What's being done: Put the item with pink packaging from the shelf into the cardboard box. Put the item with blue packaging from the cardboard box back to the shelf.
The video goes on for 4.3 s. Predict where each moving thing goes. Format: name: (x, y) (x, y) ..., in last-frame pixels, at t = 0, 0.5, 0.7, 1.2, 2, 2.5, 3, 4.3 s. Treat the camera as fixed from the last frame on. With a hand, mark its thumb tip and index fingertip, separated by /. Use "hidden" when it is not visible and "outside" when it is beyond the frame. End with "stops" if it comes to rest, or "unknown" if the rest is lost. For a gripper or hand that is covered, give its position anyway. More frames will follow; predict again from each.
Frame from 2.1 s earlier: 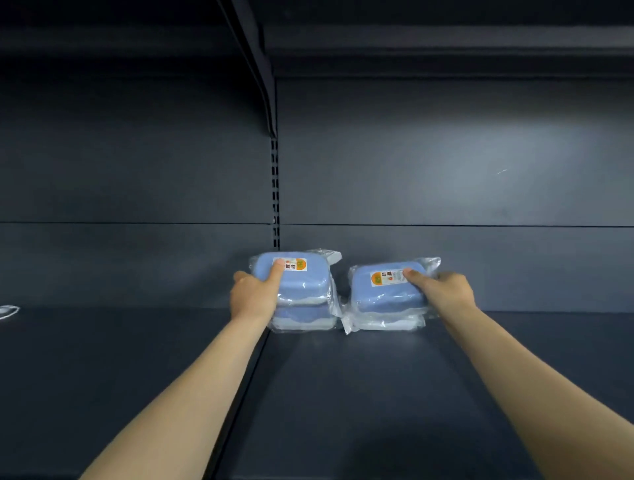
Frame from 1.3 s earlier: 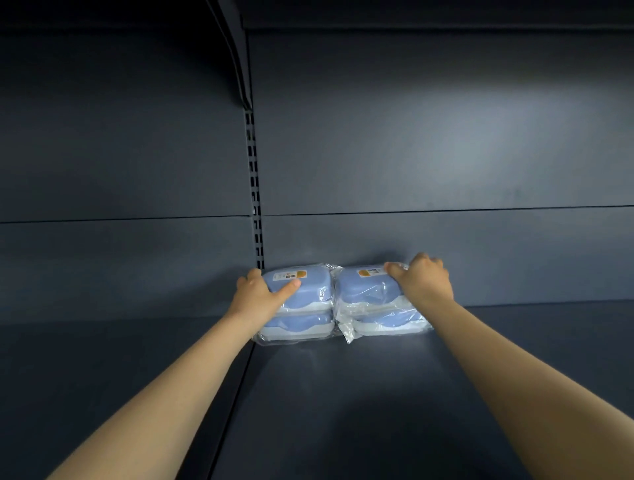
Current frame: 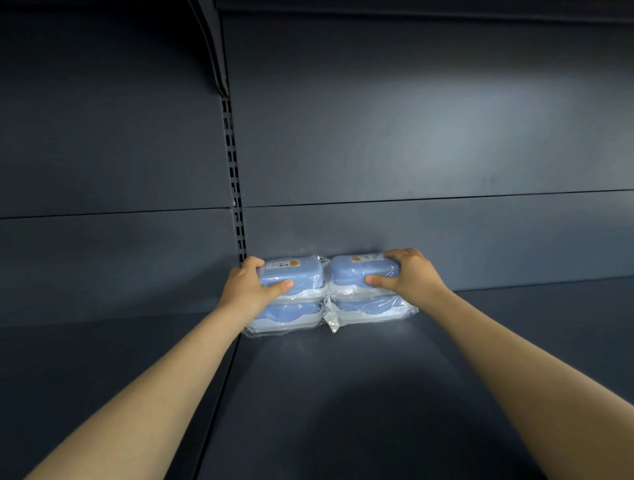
wrapped blue soap box: (292, 276) (298, 289) stops
left hand: (290, 281)/(265, 263) (302, 270)/(280, 261) (350, 311)/(328, 289) unknown
right hand: (365, 278)/(383, 253) (387, 282)/(397, 262) (459, 345)/(457, 317) outside outside outside outside outside

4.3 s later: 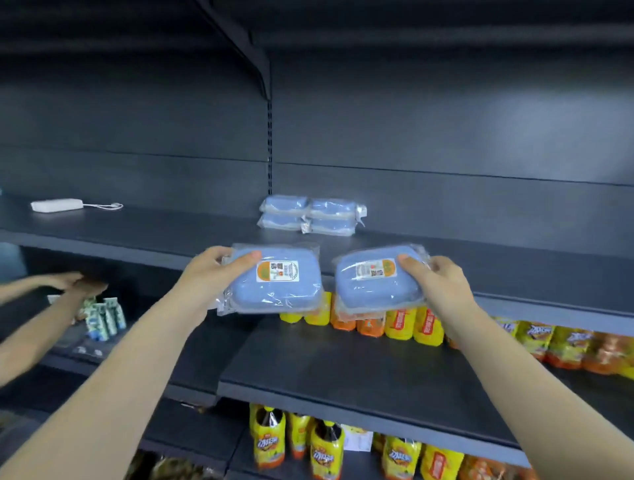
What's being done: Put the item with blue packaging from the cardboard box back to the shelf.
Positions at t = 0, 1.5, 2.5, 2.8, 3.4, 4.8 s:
wrapped blue soap box: (275, 280) (275, 222) (271, 227) stops
wrapped blue soap box: (379, 280) (319, 229) (323, 233) stops
left hand: (260, 251)/(247, 254) (273, 223)/(276, 215) (303, 314)/(298, 304) (326, 468)/(323, 447) outside outside
right hand: (401, 255)/(411, 267) (319, 230)/(331, 221) (356, 325)/(366, 303) outside/(384, 457) outside outside

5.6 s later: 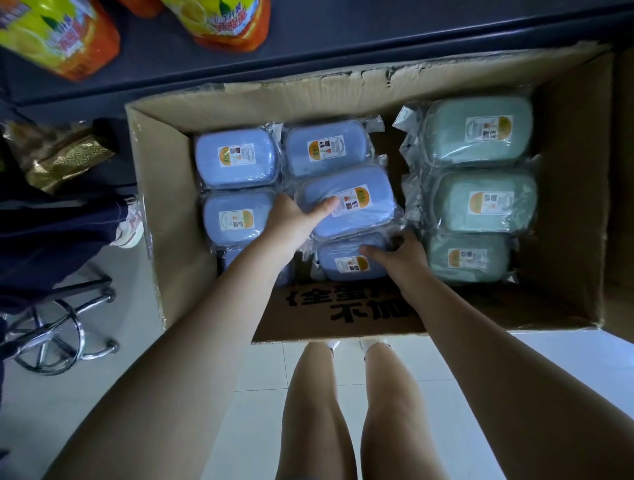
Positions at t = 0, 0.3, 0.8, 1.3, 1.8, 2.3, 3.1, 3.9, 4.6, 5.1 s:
wrapped blue soap box: (347, 201) (316, 204) (165, 344) hidden hidden hidden hidden hidden hidden hidden
wrapped blue soap box: (352, 258) (376, 254) (396, 292) hidden hidden hidden hidden hidden hidden hidden
left hand: (335, 194)/(302, 195) (299, 199)/(271, 200) (145, 323)/(122, 305) unknown
right hand: (359, 247)/(382, 231) (381, 242)/(399, 235) (425, 275)/(453, 259) unknown

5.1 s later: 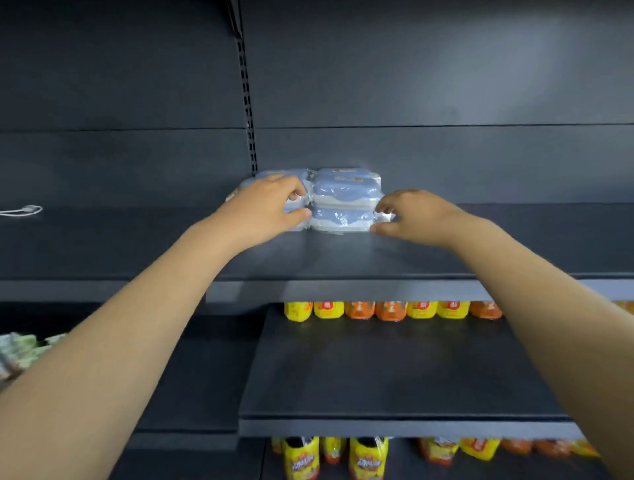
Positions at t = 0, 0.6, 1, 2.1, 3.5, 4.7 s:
wrapped blue soap box: outside outside outside outside outside (298, 244)
wrapped blue soap box: outside outside outside outside outside (443, 236)
left hand: (308, 207)/(302, 193) outside outside outside outside (280, 219)/(254, 261)
right hand: (368, 226)/(374, 208) outside/(463, 463) outside outside outside (460, 211)/(503, 239)

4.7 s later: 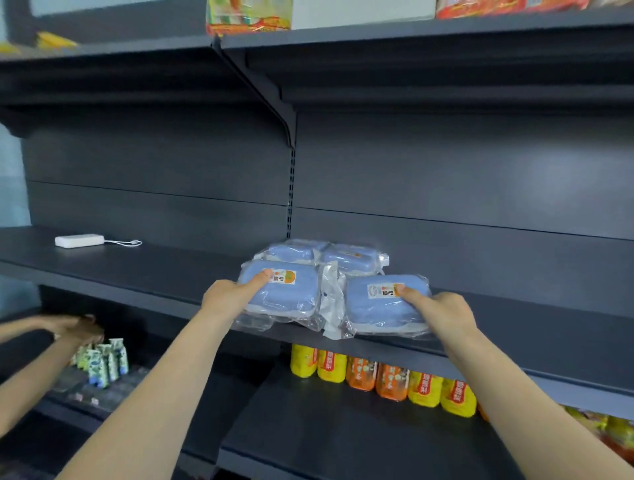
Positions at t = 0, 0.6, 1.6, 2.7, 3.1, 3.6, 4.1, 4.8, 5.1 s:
wrapped blue soap box: (280, 289) (263, 285) (274, 279) (270, 287) stops
wrapped blue soap box: (386, 303) (345, 294) (337, 293) (341, 300) stops
left hand: (269, 269)/(251, 295) (257, 266)/(232, 284) (271, 279)/(261, 269) (278, 355)/(277, 330) outside outside outside outside outside
right hand: (398, 285)/(427, 312) (358, 281)/(380, 299) (333, 285)/(359, 291) (352, 361)/(369, 345) outside outside outside outside outside

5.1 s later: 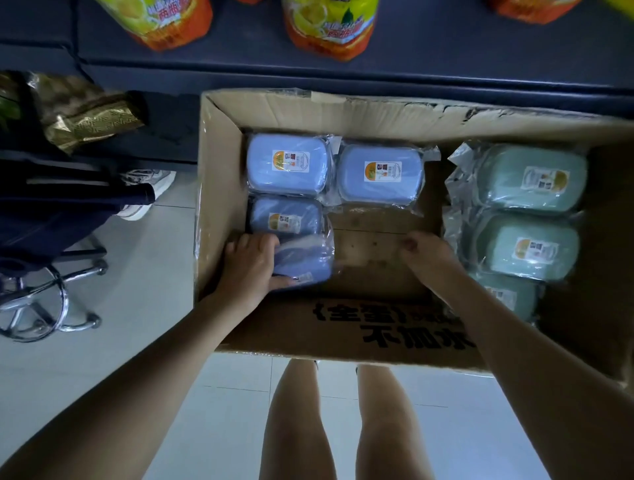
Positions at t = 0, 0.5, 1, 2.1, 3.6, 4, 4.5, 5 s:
wrapped blue soap box: (300, 260) (307, 238) (306, 259) hidden hidden hidden hidden hidden
wrapped blue soap box: (380, 174) (377, 170) (413, 203) hidden hidden hidden hidden hidden
left hand: (291, 285)/(272, 250) (304, 236)/(282, 226) (290, 273)/(294, 250) unknown
right hand: (398, 246)/(399, 243) (384, 171)/(401, 183) (417, 196)/(469, 190) unknown

